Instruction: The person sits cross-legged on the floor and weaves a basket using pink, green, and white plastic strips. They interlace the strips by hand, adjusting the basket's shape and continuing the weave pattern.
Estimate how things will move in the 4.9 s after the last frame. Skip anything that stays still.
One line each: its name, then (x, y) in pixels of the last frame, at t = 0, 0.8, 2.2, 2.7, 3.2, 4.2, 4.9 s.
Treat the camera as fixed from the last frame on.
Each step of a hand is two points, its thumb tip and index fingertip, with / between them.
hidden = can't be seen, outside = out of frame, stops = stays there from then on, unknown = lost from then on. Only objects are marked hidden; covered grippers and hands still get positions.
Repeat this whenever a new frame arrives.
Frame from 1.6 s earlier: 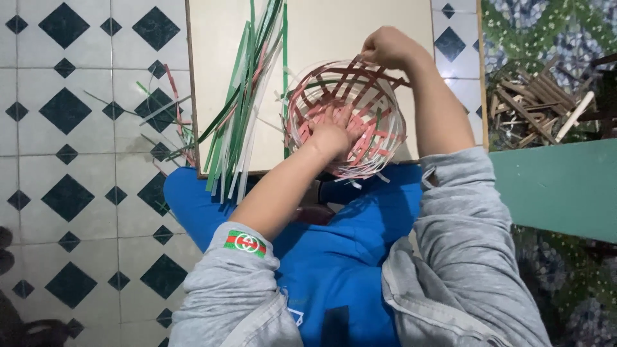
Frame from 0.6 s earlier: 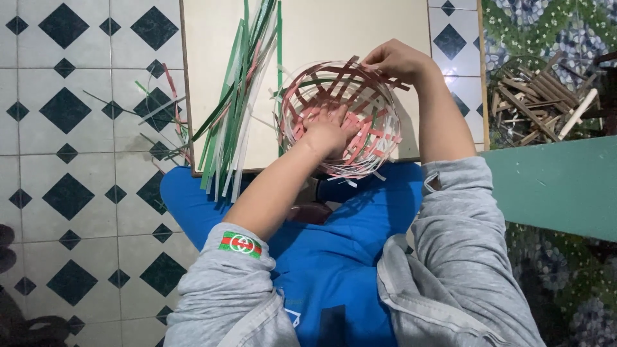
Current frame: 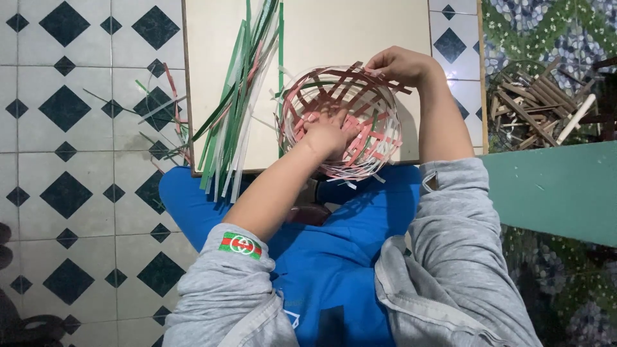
pink and white woven basket: (339, 123) (340, 123) (341, 122) (341, 123) (343, 120) (400, 122) (396, 136)
left hand: (326, 144)/(362, 125) (331, 147)/(363, 125) (327, 145)/(366, 123) (328, 146)/(364, 126) (347, 156)/(362, 127) (304, 78)/(308, 61) (276, 135)/(281, 129)
right hand: (370, 73)/(365, 82) (372, 81)/(365, 86) (365, 71)/(365, 82) (393, 57)/(387, 51) (398, 162)/(393, 149) (466, 100)/(459, 69) (432, 130)/(464, 91)

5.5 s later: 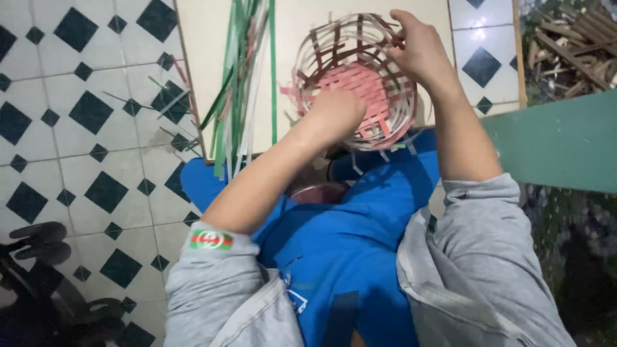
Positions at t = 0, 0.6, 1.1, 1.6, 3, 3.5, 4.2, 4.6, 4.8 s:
left hand: (349, 108)/(348, 117) (348, 128)/(367, 96) (348, 120)/(365, 94) (353, 117)/(366, 94) (348, 120)/(367, 95) (351, 129)/(366, 96) (352, 133)/(365, 94) (346, 124)/(366, 94) (349, 123)/(367, 97)
right hand: (390, 49)/(392, 12) (413, 46)/(410, 45) (405, 43)/(404, 45) (413, 53)/(414, 53) (386, 30)/(383, 28) (397, 42)/(400, 44) (402, 32)/(410, 42) (406, 36)/(412, 42) (423, 24)/(421, 28)

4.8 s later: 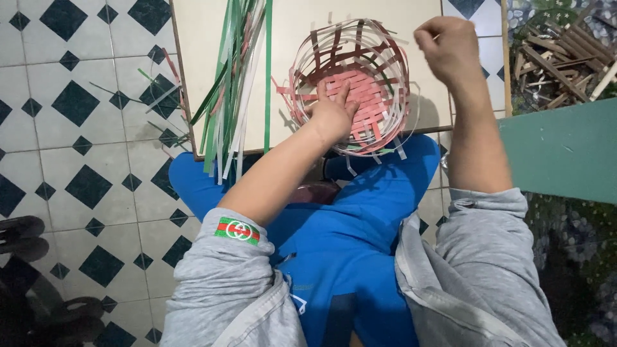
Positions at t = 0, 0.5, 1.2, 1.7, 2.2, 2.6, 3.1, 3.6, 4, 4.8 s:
pink and white woven basket: (350, 88) (350, 87) (351, 88) (346, 83) (341, 86) (337, 86) (342, 87) (343, 91) (366, 54) (374, 100)
left hand: (342, 127)/(361, 102) (341, 130)/(359, 102) (345, 135)/(360, 99) (350, 135)/(350, 113) (337, 134)/(356, 110) (363, 105)/(368, 107) (298, 89)/(291, 71) (308, 144)/(311, 135) (366, 93)/(363, 95) (343, 93)/(343, 74)
right hand: (417, 34)/(415, 36) (395, 40)/(391, 41) (420, 34)/(417, 37) (396, 52)/(397, 59) (390, 49)/(391, 47) (364, 54)/(365, 52) (401, 129)/(400, 120) (392, 119)/(397, 118) (440, 105)/(441, 93) (446, 91)/(454, 76)

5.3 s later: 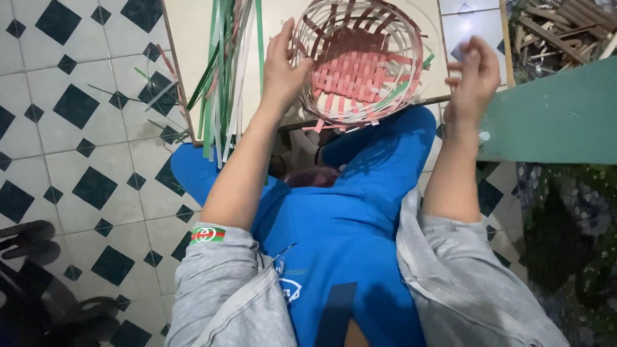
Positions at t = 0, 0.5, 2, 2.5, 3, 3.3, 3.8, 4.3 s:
pink and white woven basket: (357, 62) (356, 51) (346, 71) (338, 62) (343, 69) (345, 68) stops
left hand: (310, 60)/(290, 17) (318, 94)/(289, 75) (338, 96)/(354, 67) (348, 101)/(342, 66) (337, 89)/(359, 71) (335, 89)/(340, 76) (340, 88)/(349, 78) (346, 89)/(349, 72)
right hand: (476, 49)/(475, 37) (469, 29)/(430, 5) (393, 25)/(391, 14) (394, 67)/(389, 61) (371, 54)/(372, 58) (361, 41)/(358, 42) (360, 52)/(361, 58) (378, 70)/(383, 75)

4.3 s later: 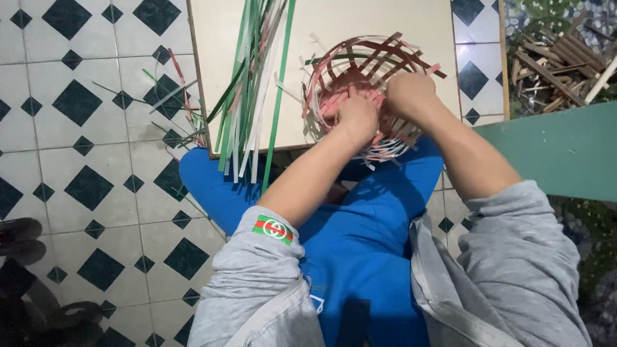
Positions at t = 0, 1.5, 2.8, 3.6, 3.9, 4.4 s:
pink and white woven basket: (368, 99) (363, 89) (352, 95) stops
left hand: (365, 118)/(368, 102) (357, 69)/(363, 74) (352, 76)/(339, 75) (328, 73)/(336, 76) (336, 75)/(331, 82) (328, 79)/(330, 87)
right hand: (397, 103)/(402, 109) (413, 102)/(432, 90) (371, 126)/(354, 109) (372, 125)/(355, 113) (376, 136)/(358, 124) (376, 133)/(361, 127)

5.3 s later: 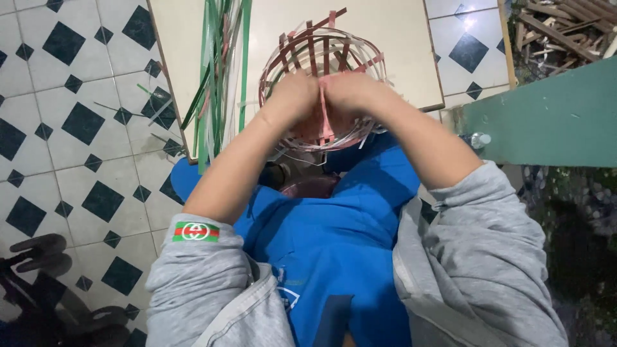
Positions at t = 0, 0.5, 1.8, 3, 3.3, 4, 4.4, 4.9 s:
left hand: (311, 92)/(309, 97) (323, 123)/(321, 95) (323, 116)/(326, 82) (325, 113)/(325, 94) (323, 121)/(323, 100) (322, 123)/(325, 96) (333, 121)/(329, 92) (323, 120)/(314, 86)
right hand: (330, 111)/(327, 109) (322, 76)/(326, 79) (339, 70)/(342, 76) (334, 63)/(338, 75) (323, 69)/(336, 71) (343, 64)/(341, 70) (346, 61)/(345, 62) (319, 73)/(326, 77)

